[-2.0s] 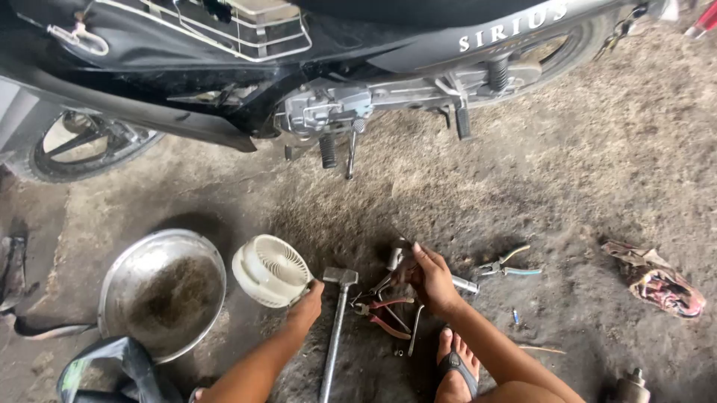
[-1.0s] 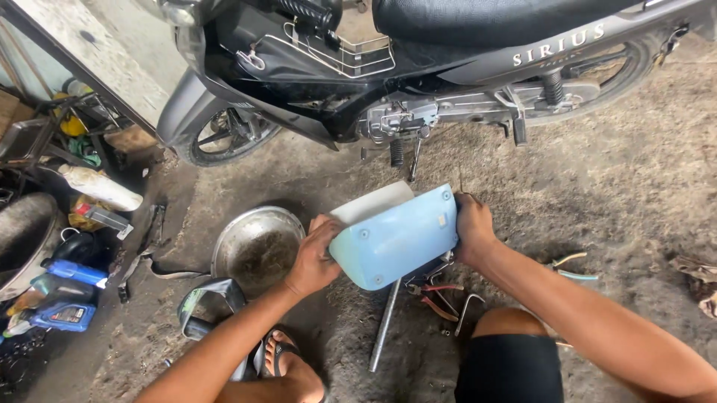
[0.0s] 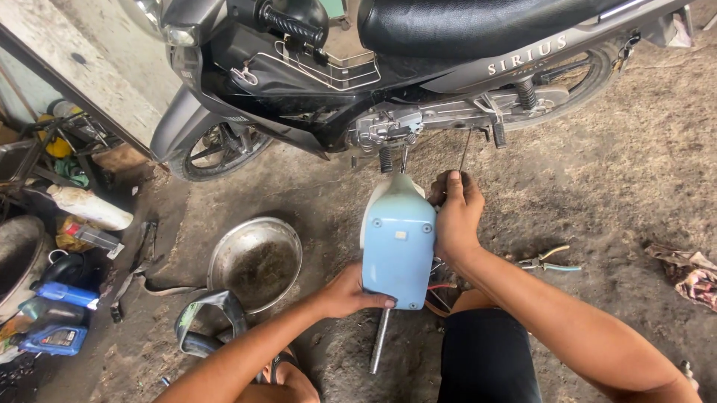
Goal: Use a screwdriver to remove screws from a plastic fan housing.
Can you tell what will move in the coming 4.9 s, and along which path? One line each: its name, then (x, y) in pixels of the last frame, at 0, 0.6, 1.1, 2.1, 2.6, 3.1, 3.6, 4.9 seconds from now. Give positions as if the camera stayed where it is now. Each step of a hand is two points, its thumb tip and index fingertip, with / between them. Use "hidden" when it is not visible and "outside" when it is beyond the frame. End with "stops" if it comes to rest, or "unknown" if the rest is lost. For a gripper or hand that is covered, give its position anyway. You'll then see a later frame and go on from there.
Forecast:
small blue and white plastic fan: (398, 241) (386, 234) (364, 231) (360, 253) (357, 253) (351, 251) (357, 250) (361, 282)
black-handled screwdriver: (460, 170) (446, 148) (419, 146) (408, 237) (391, 251) (403, 265) (441, 305) (467, 334)
left hand: (390, 307)/(391, 289) (386, 293)/(389, 273) (384, 258)/(356, 266) (331, 234)/(346, 235) (326, 236)/(370, 210) (342, 261)/(369, 212) (378, 305)/(396, 246) (410, 331)/(418, 329)
right hand: (456, 171)/(439, 180) (443, 154)/(429, 161) (413, 150)/(397, 164) (405, 237)/(406, 248) (405, 270)/(397, 254) (415, 292)/(408, 263) (451, 311)/(443, 314) (476, 334)/(470, 353)

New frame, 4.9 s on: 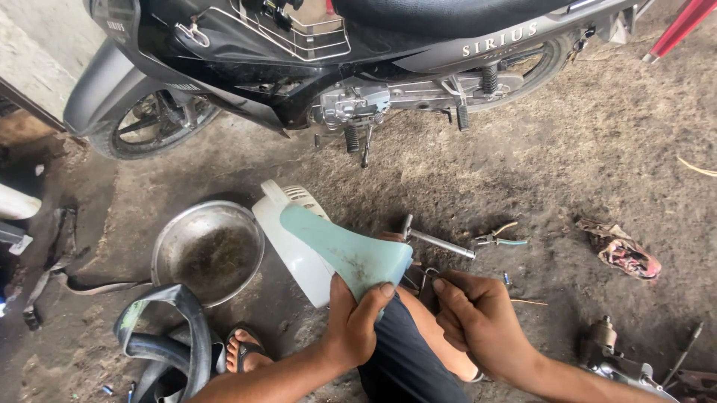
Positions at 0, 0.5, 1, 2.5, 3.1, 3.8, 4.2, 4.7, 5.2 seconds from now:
small blue and white plastic fan: (328, 246) (325, 243) (327, 235) (330, 237) (320, 234) (325, 234) (325, 230) (336, 205) (335, 219)
black-handled screwdriver: (432, 289) (424, 265) (421, 247) (424, 236) (400, 219) (404, 218) (398, 222) (452, 224) (413, 224)
left hand: (382, 292)/(390, 289) (372, 273)/(386, 235) (370, 258)/(373, 251) (371, 251)/(383, 259) (358, 234)/(361, 230) (344, 236)/(353, 233) (346, 230)/(349, 227) (356, 240)/(351, 220) (355, 219)/(357, 220)
right hand: (441, 288)/(436, 306) (434, 275)/(425, 267) (441, 255)/(426, 242) (426, 247)/(418, 246) (411, 228)/(412, 209) (405, 235)/(403, 226) (408, 235)/(410, 229) (454, 243)/(442, 224) (416, 250)/(424, 243)

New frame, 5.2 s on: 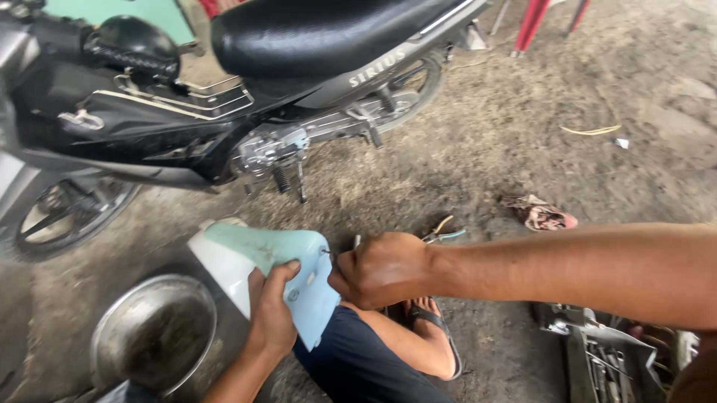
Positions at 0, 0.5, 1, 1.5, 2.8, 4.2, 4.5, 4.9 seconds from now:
small blue and white plastic fan: (269, 272) (196, 273) (185, 289) (185, 289) (169, 302) (157, 295) (152, 295) (167, 309)
black-handled screwdriver: (335, 256) (283, 246) (251, 266) (248, 263) (247, 279) (255, 276) stops
left hand: (286, 266)/(292, 266) (228, 262)/(230, 258) (231, 272)/(231, 274) (214, 283)/(211, 288) (207, 288)/(207, 293) (215, 292)/(209, 302) (211, 292)/(208, 298) (216, 295)/(215, 305)
right hand: (344, 279)/(350, 271) (288, 256)/(280, 245) (270, 272)/(263, 273) (243, 267)/(245, 270) (254, 292)/(251, 283) (250, 286)/(247, 285) (239, 285)/(242, 282) (243, 285)/(251, 283)

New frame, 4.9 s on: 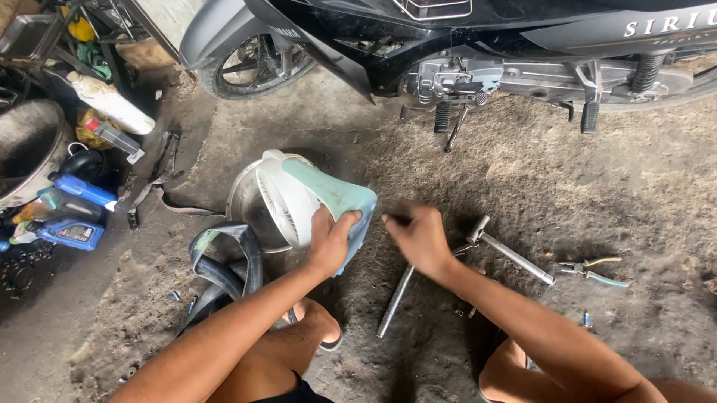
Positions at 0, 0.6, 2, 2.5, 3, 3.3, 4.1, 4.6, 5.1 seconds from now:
small blue and white plastic fan: (314, 205) (329, 211) (332, 201) (325, 198) (321, 202) (326, 206) (324, 211) (310, 194) (324, 204)
left hand: (356, 217)/(350, 225) (349, 209)/(342, 211) (362, 220)/(356, 222) (359, 210)/(355, 211) (356, 209)/(348, 214) (352, 208)/(346, 212) (361, 214)/(353, 219) (369, 219)/(356, 224) (358, 219)/(352, 225)
right hand: (381, 220)/(387, 222) (382, 217)/(386, 232) (391, 237)/(379, 234) (387, 214)/(385, 222) (391, 220)/(388, 207) (388, 217)/(383, 217) (388, 238)/(387, 244) (388, 237)/(384, 237) (386, 237)/(380, 237)

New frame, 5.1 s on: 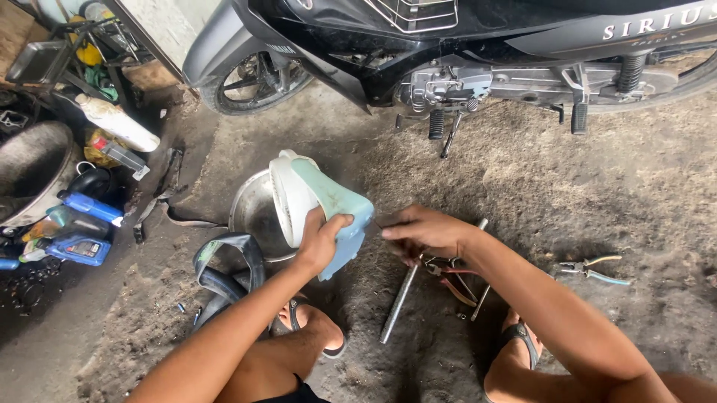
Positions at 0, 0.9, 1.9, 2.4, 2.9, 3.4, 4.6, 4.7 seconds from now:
small blue and white plastic fan: (319, 205) (313, 205) (314, 211) (347, 221) (339, 202) (333, 202) (342, 204) (342, 205)
black-handled screwdriver: (388, 223) (389, 205) (376, 211) (385, 199) hidden hidden (365, 227) (365, 228)
left hand: (353, 218)/(348, 225) (348, 206)/(342, 214) (340, 206)/(334, 210) (318, 186)/(333, 197) (340, 199)/(341, 201) (346, 195)/(339, 200) (282, 223)/(334, 206) (281, 224)/(333, 207)
right hand: (382, 236)/(377, 236) (387, 206)/(383, 204) (386, 220)/(381, 215) (383, 207)/(380, 196) (346, 249)/(383, 182) (348, 249)/(376, 182) (374, 231)/(352, 225) (375, 231)/(352, 227)

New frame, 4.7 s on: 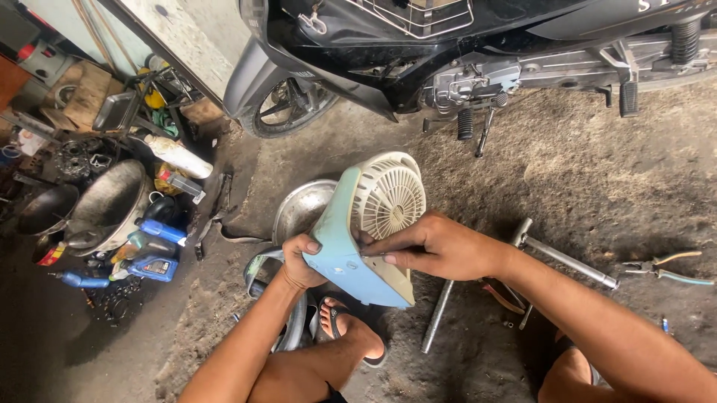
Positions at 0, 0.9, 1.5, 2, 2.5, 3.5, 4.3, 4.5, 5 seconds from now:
small blue and white plastic fan: (365, 228) (363, 224) (356, 225) (356, 232) (353, 231) (361, 237) (359, 261) (376, 261) (369, 230)
black-handled screwdriver: (379, 255) (376, 264) (376, 264) (378, 263) (388, 250) (400, 235) (479, 181) (482, 179) (411, 239)
left hand: (307, 250)/(357, 230) (318, 258)/(346, 222) (307, 260)/(348, 234) (319, 257)/(339, 233) (335, 250)/(342, 235) (326, 211)/(343, 215) (309, 351)/(357, 286) (312, 333)/(364, 275) (324, 218)/(361, 204)
right hand: (388, 258)/(366, 254) (396, 270)/(371, 267) (393, 266)/(373, 263) (393, 267)/(372, 262) (395, 252)/(384, 248) (402, 242)/(390, 227) (464, 176)/(461, 143) (465, 176)/(458, 148) (418, 249)/(403, 233)

